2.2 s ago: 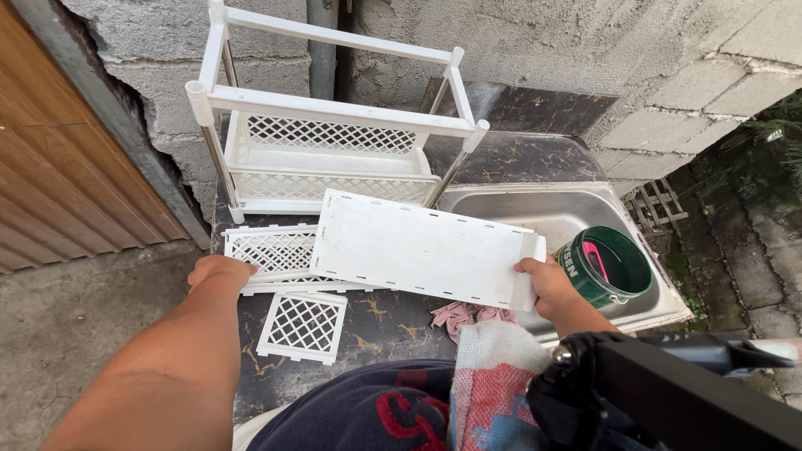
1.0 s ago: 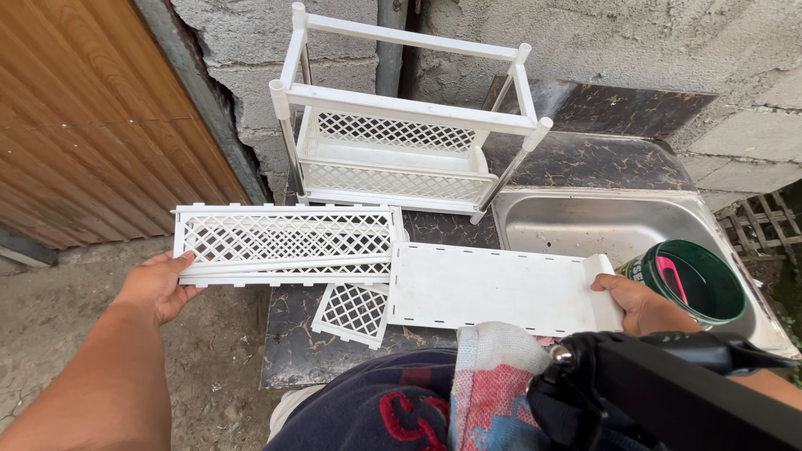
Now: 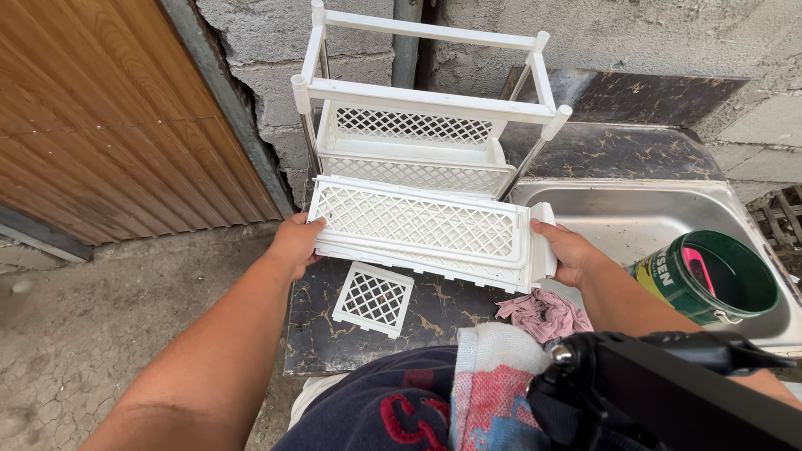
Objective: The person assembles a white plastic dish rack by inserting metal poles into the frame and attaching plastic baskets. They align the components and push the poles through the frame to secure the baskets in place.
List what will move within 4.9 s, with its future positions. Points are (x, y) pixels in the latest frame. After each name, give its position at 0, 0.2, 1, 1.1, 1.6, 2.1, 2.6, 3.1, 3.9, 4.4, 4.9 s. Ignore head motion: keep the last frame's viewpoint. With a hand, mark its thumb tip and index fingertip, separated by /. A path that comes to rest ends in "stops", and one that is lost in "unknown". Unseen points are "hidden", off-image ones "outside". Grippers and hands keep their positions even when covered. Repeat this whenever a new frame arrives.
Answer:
white solid plastic base panel: (539, 248) (535, 243) (499, 238) (496, 237) (504, 240) stops
stack of long white lattice panels: (420, 227) (421, 233) (403, 237) stops
white rectangular plastic frame: (429, 66) (429, 66) (429, 66) (429, 66) (429, 66) (423, 64) (424, 59) (424, 54) (407, 130) (403, 239) (401, 233)
left hand: (322, 220)/(325, 219) (327, 229)/(329, 229) (326, 241)/(324, 236) (327, 241)/(317, 233) (324, 218)/(305, 214) (316, 107)/(318, 105) (318, 98)/(310, 94) (317, 90)/(306, 82) (287, 176)/(278, 177) (303, 284)/(291, 275) (303, 260)/(295, 256)
right hand: (534, 222)/(528, 223) (522, 234)/(537, 221) (493, 251)/(511, 238) (491, 254)/(508, 242) (507, 239)/(518, 231) (534, 121)/(535, 118) (547, 97)/(539, 107) (546, 99)/(537, 109) (521, 199)/(522, 188) (495, 284)/(497, 287) (494, 270)/(494, 283)

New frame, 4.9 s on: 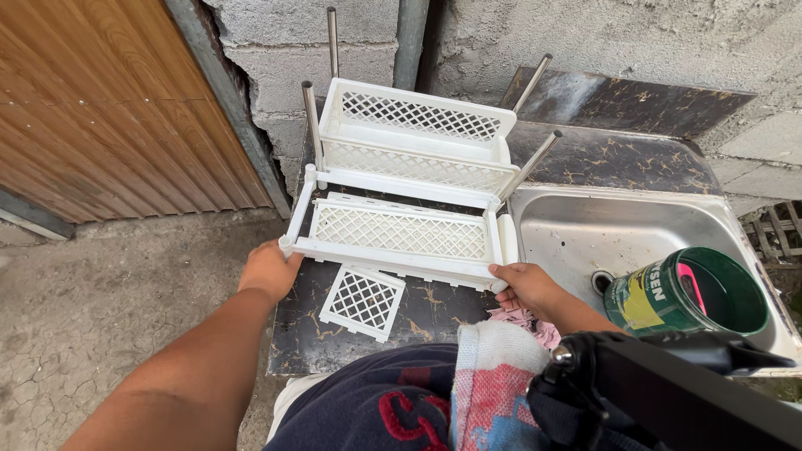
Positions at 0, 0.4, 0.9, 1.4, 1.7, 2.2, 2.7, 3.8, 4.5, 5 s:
white rectangular plastic frame: (399, 228) (402, 225) (402, 225) (385, 220) stops
white basket rack with metal poles: (416, 142) (416, 142) (416, 142) (416, 142) (403, 136) (405, 128) (398, 102) (322, 89) (253, 79) (253, 82)
metal pole: (530, 165) (530, 165) (530, 165) (522, 148) (508, 152) (511, 142) (515, 101) (481, 72) (384, 87) (335, 57)
left hand: (298, 252)/(290, 248) (304, 265)/(308, 259) (301, 237)/(305, 247) (279, 228)/(283, 231) (291, 228)/(283, 223) (323, 190)/(308, 169) (340, 165)/(335, 173) (338, 145)/(333, 140) (290, 144)/(279, 132) (286, 148)/(281, 138)
right hand: (491, 269)/(491, 282) (499, 275)/(510, 277) (507, 267)/(516, 267) (534, 117)/(550, 118) (533, 124)/(552, 125) (536, 111)/(552, 114) (540, 51)/(557, 62) (503, 35)/(501, 51) (476, 15)/(472, 28) outside/(466, 43)

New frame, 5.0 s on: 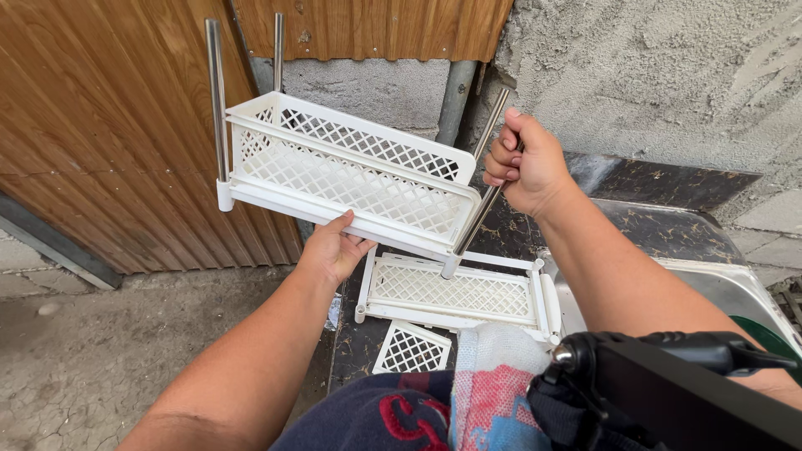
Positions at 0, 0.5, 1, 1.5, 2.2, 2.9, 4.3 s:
white basket rack with metal poles: (351, 169) (353, 159) (353, 157) (346, 160) (308, 179) (340, 180) (353, 170)
metal pole: (489, 198) (500, 198) (504, 186) (503, 180) (467, 165) (505, 168) (514, 172)
left hand: (350, 213)/(344, 203) (360, 211)/(348, 195) (361, 213)/(368, 203) (355, 216)/(362, 205) (330, 231)/(337, 221) (356, 232)/(363, 222) (378, 223)/(382, 214)
right hand: (511, 110)/(516, 144) (521, 120)/(525, 129) (523, 99)/(522, 123) (509, 122)/(515, 134) (460, 138)/(505, 119) (502, 113)/(507, 139) (503, 102)/(534, 100)

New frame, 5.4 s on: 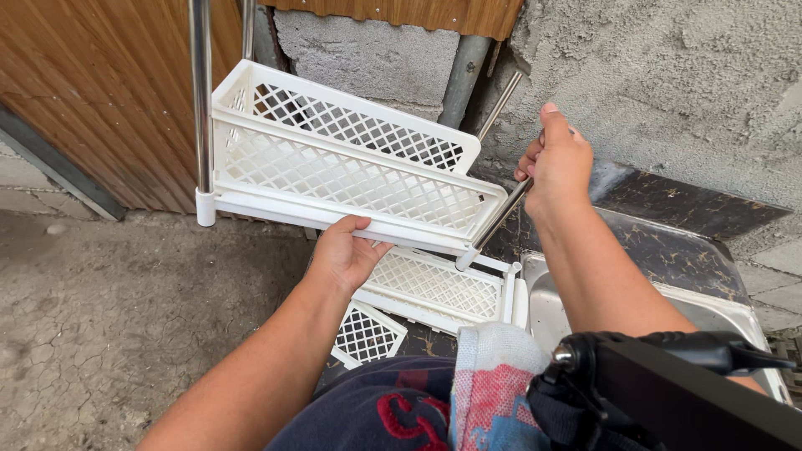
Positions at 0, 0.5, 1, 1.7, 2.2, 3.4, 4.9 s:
metal pole: (518, 192) (518, 177) (527, 174) (522, 173) (525, 166) (532, 169) (504, 201)
right hand: (550, 105)/(548, 137) (529, 117)/(535, 119) (565, 87)/(540, 131) (544, 84)/(539, 116) (518, 120)/(537, 119) (539, 103)/(536, 131) (520, 131)/(513, 151)

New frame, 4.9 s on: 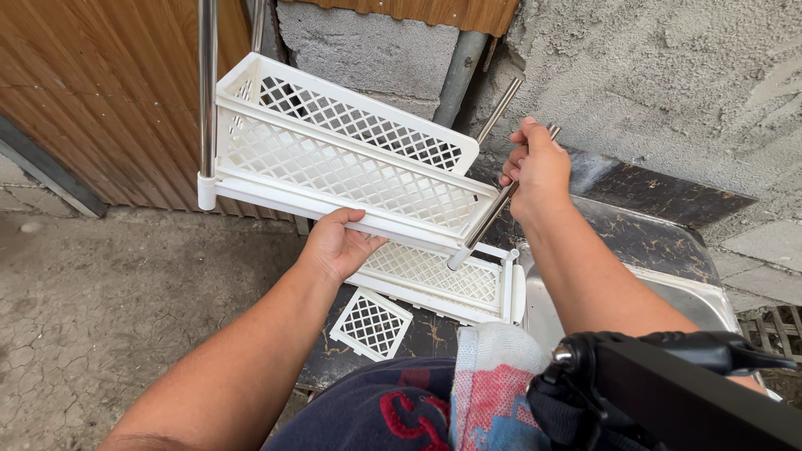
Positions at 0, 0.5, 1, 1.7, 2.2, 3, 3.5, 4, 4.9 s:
white basket rack with metal poles: (351, 153) (333, 151) (318, 159) (305, 167) (294, 160) (296, 160) (297, 167) (307, 156) (320, 138)
metal pole: (510, 189) (500, 167) (485, 162) (464, 160) (455, 137) (458, 146) (456, 148) (471, 157) (483, 158)
left hand: (361, 211)/(370, 204) (346, 209)/(357, 201) (336, 215)/(347, 206) (321, 219)/(333, 210) (321, 215)/(328, 205) (317, 216)/(323, 205) (317, 219)/(327, 209) (328, 214)/(336, 203) (338, 202)/(348, 193)
right hand: (527, 119)/(520, 139) (506, 130)/(527, 126) (485, 114)/(483, 130) (458, 95)/(459, 106) (423, 132)/(478, 99) (452, 107)/(474, 97) (446, 91)/(450, 109) (466, 105)/(491, 89) (472, 108)/(486, 116)

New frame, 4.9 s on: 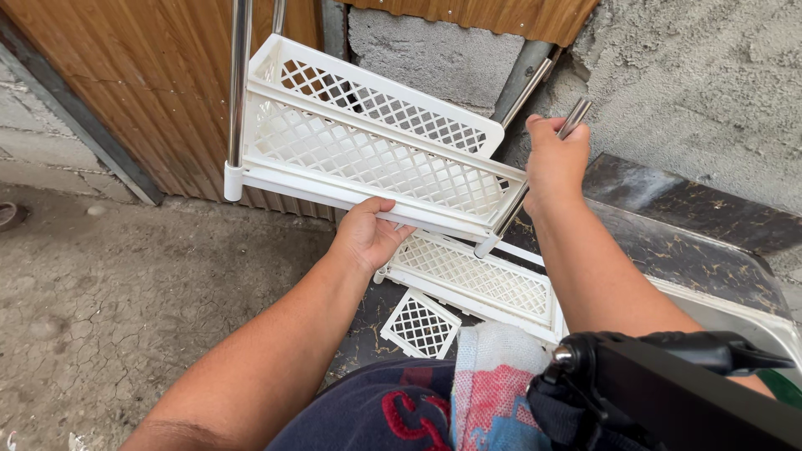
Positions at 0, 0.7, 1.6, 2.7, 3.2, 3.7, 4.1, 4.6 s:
white basket rack with metal poles: (376, 138) (393, 140) (402, 137) (360, 171) (351, 173) (352, 167) (360, 164) (395, 165)
metal pole: (541, 168) (574, 165) (590, 159) (530, 265) (494, 271) (494, 265) (487, 295) (488, 299)
left hand: (389, 202)/(398, 193) (407, 196)/(415, 188) (415, 197)/(423, 189) (367, 221)/(376, 210) (356, 225)/(365, 216) (356, 220)/(366, 211) (366, 218)/(376, 210) (389, 219)/(403, 211)
right hand: (535, 117)/(549, 125) (552, 151)/(590, 149) (608, 105)/(645, 99) (581, 279)/(601, 275) (505, 281)/(517, 261) (497, 293)/(504, 267) (501, 309)/(499, 301) (582, 148)/(588, 142)

